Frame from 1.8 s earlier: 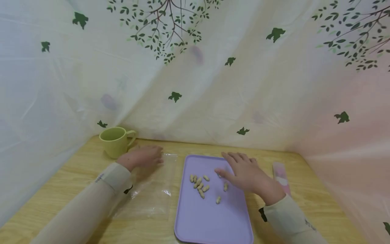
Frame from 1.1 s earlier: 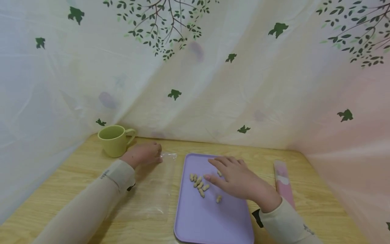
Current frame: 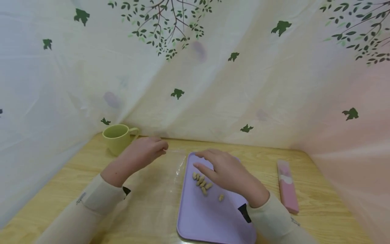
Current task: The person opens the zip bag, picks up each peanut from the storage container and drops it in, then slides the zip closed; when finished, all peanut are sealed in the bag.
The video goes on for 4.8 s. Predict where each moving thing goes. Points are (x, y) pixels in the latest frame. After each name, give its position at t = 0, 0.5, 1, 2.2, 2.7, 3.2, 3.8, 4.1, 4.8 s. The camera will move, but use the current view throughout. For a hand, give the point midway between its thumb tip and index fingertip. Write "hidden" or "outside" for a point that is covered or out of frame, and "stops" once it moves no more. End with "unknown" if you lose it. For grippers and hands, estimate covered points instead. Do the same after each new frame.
clear plastic zip bag: (152, 195) (155, 204) (165, 202) (160, 190) (158, 165) (150, 159) (166, 163) (160, 168) (161, 172)
left hand: (166, 152) (174, 162) (183, 167) (175, 161) (170, 153) (178, 161) (177, 153) (178, 154) (174, 156)
right hand: (195, 159) (184, 161) (185, 164) (204, 164) (187, 162) (185, 179) (184, 159) (182, 165) (223, 153)

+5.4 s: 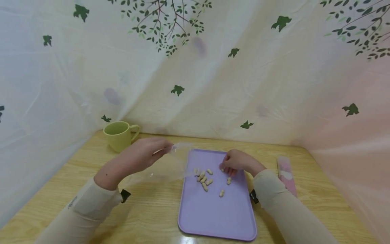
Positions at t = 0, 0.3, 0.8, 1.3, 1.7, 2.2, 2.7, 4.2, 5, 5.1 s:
peanut in shell: (222, 169) (222, 169) (222, 162) (207, 160) (190, 163) hidden hidden hidden hidden hidden
peanut in shell: (229, 181) (229, 181) (229, 181) (229, 181) (229, 181) (229, 181) (229, 181) (229, 184) (205, 155) (200, 156)
right hand: (223, 168) (222, 169) (221, 162) (206, 158) (189, 161) (188, 161) (207, 151) (229, 180) (205, 151) (201, 151)

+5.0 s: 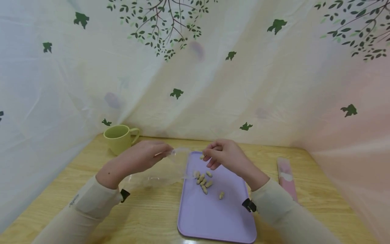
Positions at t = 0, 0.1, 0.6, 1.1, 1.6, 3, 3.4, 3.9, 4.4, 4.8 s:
peanut in shell: (202, 157) (197, 158) (188, 157) hidden hidden hidden hidden hidden hidden hidden
peanut in shell: (209, 174) (209, 174) (209, 174) (209, 174) (209, 174) (209, 175) (212, 165) (205, 159) (191, 159) (187, 162)
right hand: (203, 153) (199, 154) (187, 159) (203, 147) (211, 151) (209, 175) (212, 167) (205, 157) (191, 160) (189, 164)

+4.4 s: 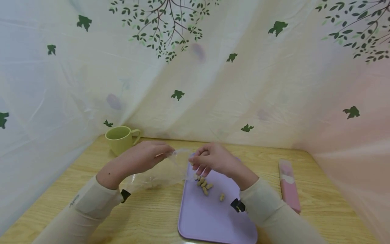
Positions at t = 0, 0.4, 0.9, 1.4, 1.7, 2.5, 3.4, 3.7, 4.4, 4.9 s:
peanut in shell: (202, 180) (202, 180) (202, 180) (202, 180) (202, 180) (203, 180) (202, 179) (201, 173) (203, 158) (197, 162)
right hand: (192, 161) (189, 165) (189, 164) (198, 153) (206, 149) (204, 178) (204, 177) (203, 173) (205, 157) (199, 163)

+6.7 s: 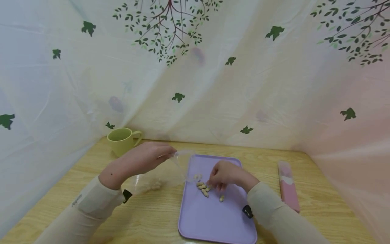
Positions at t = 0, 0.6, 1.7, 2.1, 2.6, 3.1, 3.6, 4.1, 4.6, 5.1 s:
peanut in shell: (208, 188) (207, 189) (210, 179) (211, 174) (204, 170) (191, 168) hidden hidden hidden hidden
right hand: (210, 184) (208, 190) (211, 179) (212, 173) (205, 170) (193, 169) (193, 168) (210, 155) (220, 179) (223, 196)

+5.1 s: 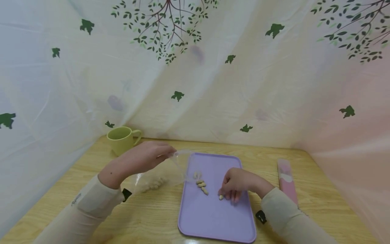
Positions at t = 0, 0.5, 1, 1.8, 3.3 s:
peanut in shell: (221, 197) (221, 198) (221, 198) (211, 170) hidden
right hand: (223, 194) (222, 195) (221, 194) (210, 167) (205, 152)

